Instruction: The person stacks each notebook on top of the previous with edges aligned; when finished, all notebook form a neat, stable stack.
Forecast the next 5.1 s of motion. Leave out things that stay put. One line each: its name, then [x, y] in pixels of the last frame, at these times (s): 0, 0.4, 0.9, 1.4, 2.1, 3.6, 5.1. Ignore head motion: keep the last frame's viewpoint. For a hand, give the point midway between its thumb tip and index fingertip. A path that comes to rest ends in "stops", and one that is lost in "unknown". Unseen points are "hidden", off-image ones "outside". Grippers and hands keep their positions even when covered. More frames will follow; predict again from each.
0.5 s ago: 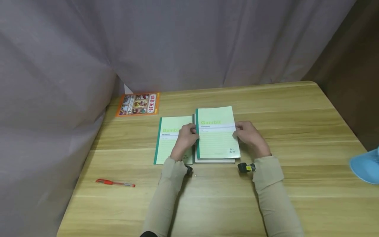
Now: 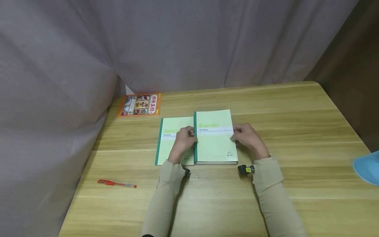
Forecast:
left hand: [202, 133] [201, 134] [201, 136] [201, 135] [192, 133] [168, 136] [164, 136]
right hand: [236, 135] [237, 136] [237, 137] [236, 136] [231, 130] [197, 131] [193, 134]

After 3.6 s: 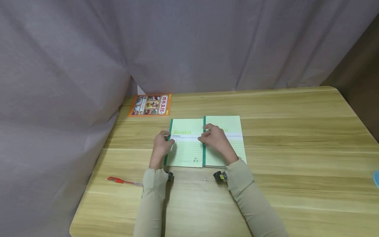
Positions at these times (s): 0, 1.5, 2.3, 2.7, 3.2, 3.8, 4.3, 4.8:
green Gambit notebook: [185, 142] [185, 140] [182, 134] [182, 133] [183, 131] [197, 130] [209, 132] [217, 134]
left hand: [177, 137] [174, 137] [170, 134] [171, 131] [172, 129] [187, 128] [197, 128] [206, 131]
right hand: [207, 133] [203, 136] [206, 134] [207, 133] [207, 133] [222, 132] [234, 132] [242, 135]

